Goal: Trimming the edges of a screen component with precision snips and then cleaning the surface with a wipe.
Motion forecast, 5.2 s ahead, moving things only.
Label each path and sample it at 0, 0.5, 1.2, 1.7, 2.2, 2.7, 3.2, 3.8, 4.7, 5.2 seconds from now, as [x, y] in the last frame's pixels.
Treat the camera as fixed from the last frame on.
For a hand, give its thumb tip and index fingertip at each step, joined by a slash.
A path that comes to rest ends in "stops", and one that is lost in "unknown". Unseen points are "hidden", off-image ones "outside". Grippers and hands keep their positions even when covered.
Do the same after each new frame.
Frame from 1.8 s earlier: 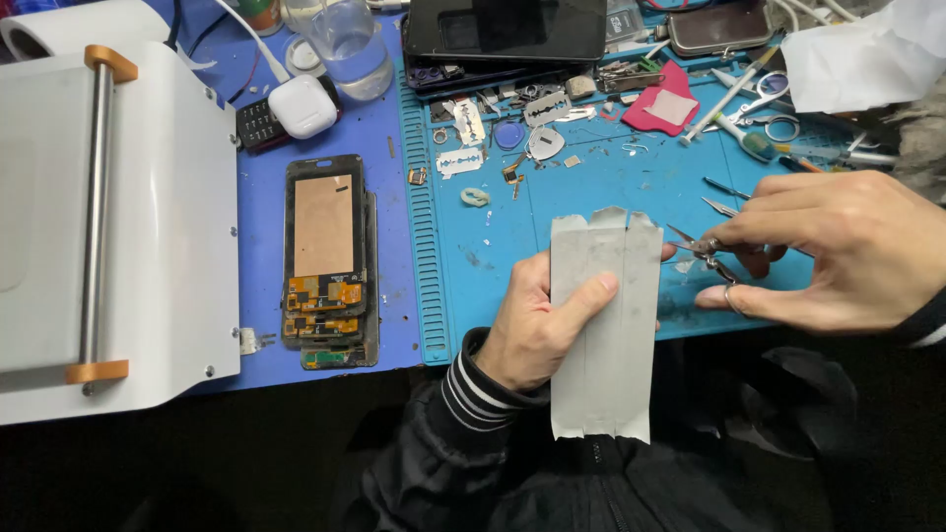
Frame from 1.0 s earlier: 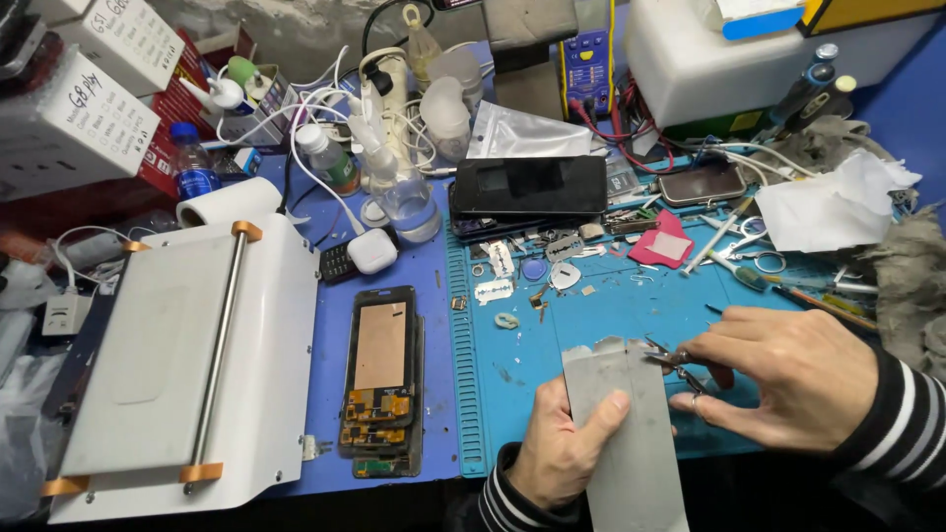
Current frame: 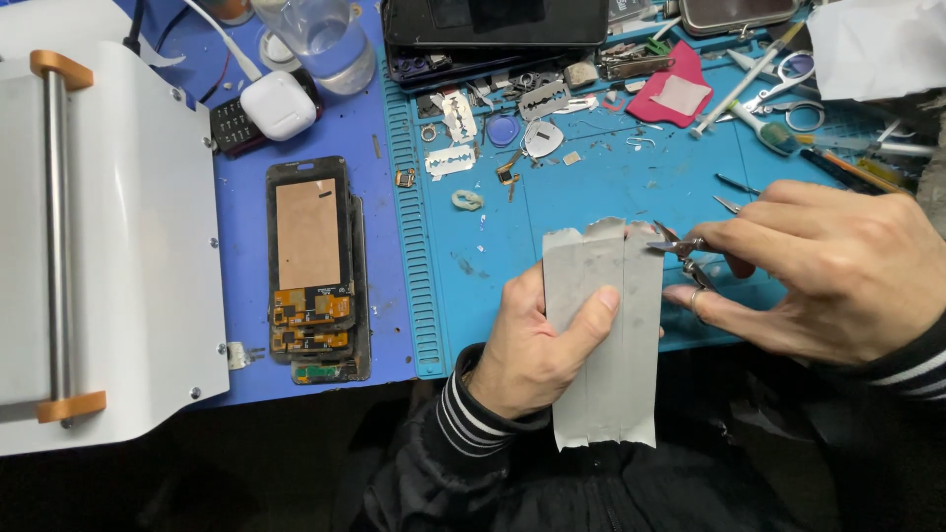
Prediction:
grey tape-covered screen panel: [603, 337] [602, 335] [608, 350] [614, 353] [613, 361] [614, 364] [615, 365] stops
small silver scissors: [684, 251] [687, 250] [714, 254] [713, 267] [718, 274] [730, 268] [710, 272] [711, 270] [702, 273] [689, 278]
left hand: [615, 295]/[630, 251] [614, 295]/[635, 246] [628, 310]/[650, 261] [634, 313]/[643, 305] [637, 321]/[630, 327] [637, 321]/[617, 335] [639, 322]/[619, 336] [642, 328]/[620, 340] [647, 333]/[612, 343] [649, 337]/[621, 346]
right hand: [667, 292]/[702, 236] [672, 301]/[697, 238] [730, 293]/[714, 244] [716, 321]/[700, 261] [730, 329]/[712, 262] [755, 308]/[738, 262] [729, 317]/[720, 258] [730, 306]/[714, 264] [722, 314]/[707, 274] [704, 320]/[706, 278]

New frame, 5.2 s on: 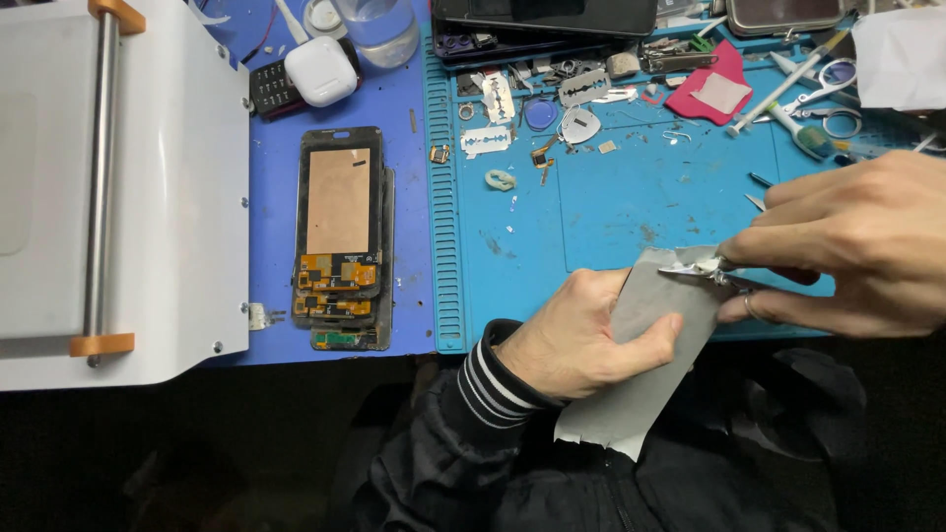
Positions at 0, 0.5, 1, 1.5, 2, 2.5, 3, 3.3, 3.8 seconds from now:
grey tape-covered screen panel: [643, 355] [639, 356] [640, 368] [640, 376] [644, 374] [660, 269] [692, 299] stops
small silver scissors: [714, 272] [704, 274] [706, 283] [723, 279] [749, 248] [778, 252] [712, 306] [743, 305] [779, 255]
ragged grey tape scrap: [684, 257] [675, 254] [677, 261] [695, 264] [725, 237] [748, 236] [703, 315] hidden hidden
left hand: [672, 325]/[643, 333] [672, 327]/[639, 335] [676, 339]/[647, 343] [678, 348]/[649, 352] [682, 347]/[665, 358] [676, 303]/[555, 176] [753, 329]/[762, 271] [729, 305]/[733, 295] [715, 296]/[704, 273]
right hand: [727, 315]/[731, 273] [717, 316]/[722, 267] [721, 328]/[724, 280] [757, 309]/[740, 268] [774, 300]/[766, 235] [788, 285]/[791, 226] [714, 310]/[752, 294] [760, 281]/[755, 273] [798, 257]/[785, 171]

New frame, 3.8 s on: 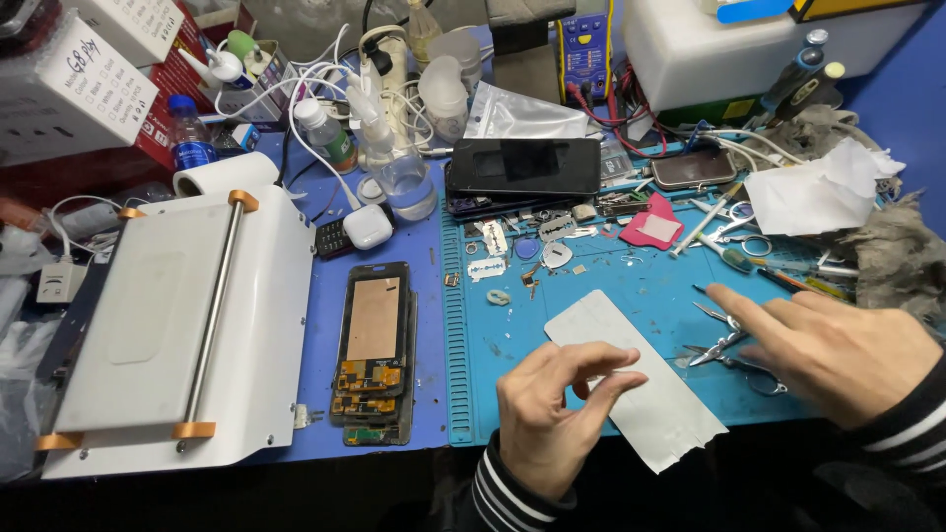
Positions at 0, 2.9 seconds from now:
left hand: [643, 373]/[629, 355] [615, 472]/[609, 425]
right hand: [749, 355]/[713, 286] outside

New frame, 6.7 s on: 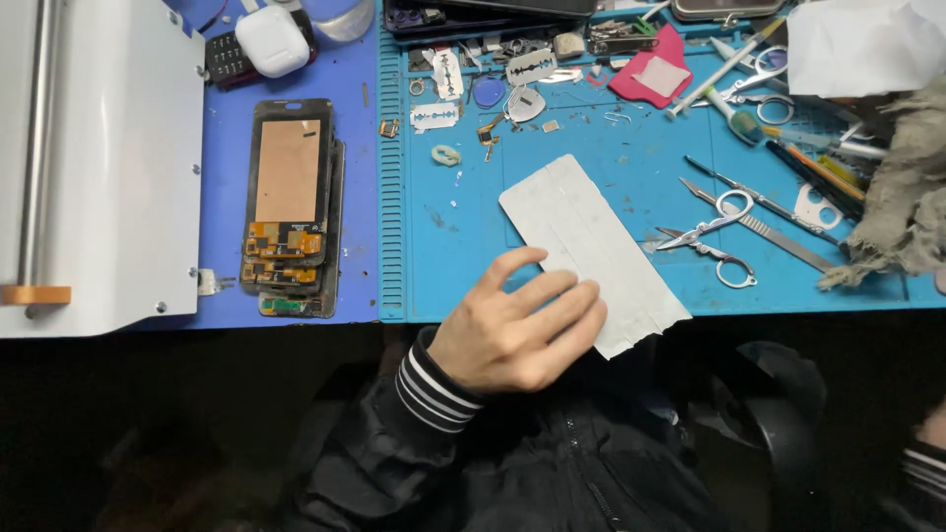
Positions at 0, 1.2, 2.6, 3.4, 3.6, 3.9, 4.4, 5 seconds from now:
grey tape-covered screen panel: [593, 253] [607, 314] [568, 286] [573, 298] [574, 300] [575, 314] [580, 324] [580, 323]
small silver scissors: [702, 238] [702, 238] [671, 221] [659, 226] [667, 231] [690, 245] [682, 260] [689, 254]
left hand: [599, 315]/[600, 310] [633, 297]/[655, 262] [570, 245]/[613, 238] [579, 263]/[611, 253] [580, 264]/[617, 256] [587, 283]/[620, 278] [596, 300]/[615, 293] [595, 298]/[621, 287]
right hand: [941, 385]/[929, 417] [713, 214]/[731, 131] [648, 264]/[681, 226] [638, 262]/[684, 238] [655, 281]/[701, 253] [696, 288]/[700, 237] [693, 304]/[696, 249] [701, 291]/[701, 248]

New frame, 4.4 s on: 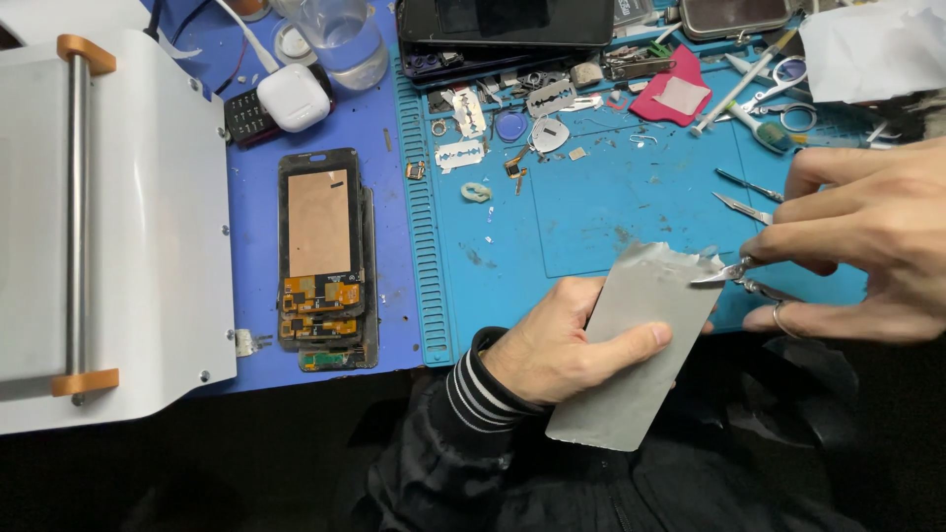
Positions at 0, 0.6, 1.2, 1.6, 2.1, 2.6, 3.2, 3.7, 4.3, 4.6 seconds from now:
grey tape-covered screen panel: [633, 349] [632, 349] [632, 349] [634, 352] [632, 350] [629, 361] [639, 370] [635, 378] stops
small silver scissors: [738, 275] [742, 268] [723, 271] [723, 272] [706, 272] [699, 284] [722, 283] [716, 294] stops
ragged grey tape scrap: hidden hidden hidden [682, 262] [679, 256] [672, 272] [689, 272] [693, 277] stops
left hand: [664, 331]/[678, 319] [664, 331]/[683, 313] [667, 337]/[675, 331] [669, 340]/[686, 330] [671, 341]/[633, 349] [670, 355]/[628, 363] [677, 364]/[654, 370] [675, 375]/[648, 379] [675, 376]/[650, 379] [675, 375]/[657, 378]
right hand: [756, 322]/[751, 263] [761, 306]/[756, 260] [739, 316]/[761, 269] [739, 308]/[757, 273] [718, 311]/[767, 274] [711, 329]/[760, 274] [750, 334]/[765, 280] [742, 341]/[748, 287] [749, 335]/[748, 290] [757, 327]/[753, 285]

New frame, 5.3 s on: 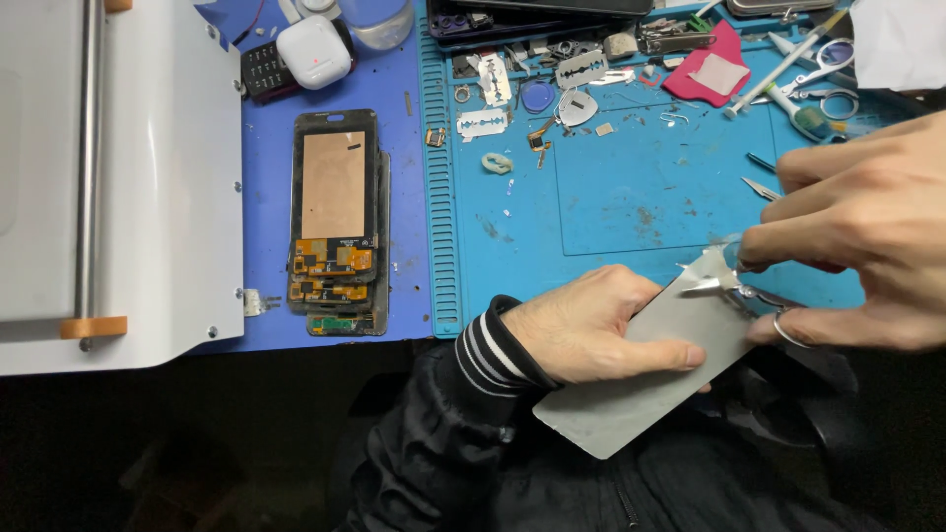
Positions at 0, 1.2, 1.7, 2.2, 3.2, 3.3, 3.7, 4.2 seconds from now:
grey tape-covered screen panel: [650, 358] [652, 363] [644, 368] [642, 370] [656, 340] [660, 320] [627, 290] [627, 290]
small silver scissors: [732, 284] [738, 283] [725, 289] [731, 295] [777, 215] [790, 221] [738, 269] [738, 270]
ragged grey tape scrap: [711, 263] [716, 270] [694, 267] [702, 274] [762, 195] [775, 204] [722, 254] [660, 277]
left hand: [697, 354]/[667, 359] [699, 355]/[626, 341] [695, 367]/[633, 338] [696, 374]/[628, 342] [712, 320]/[617, 313] [716, 287]/[608, 303] [635, 234]/[589, 237] [662, 283]/[673, 264]
right hand: [757, 330]/[772, 275] [764, 321]/[768, 285] [753, 336]/[757, 287] [767, 336]/[760, 289] [792, 287]/[793, 228] [804, 289]/[801, 230] [761, 303]/[778, 262] [780, 277]/[758, 230]

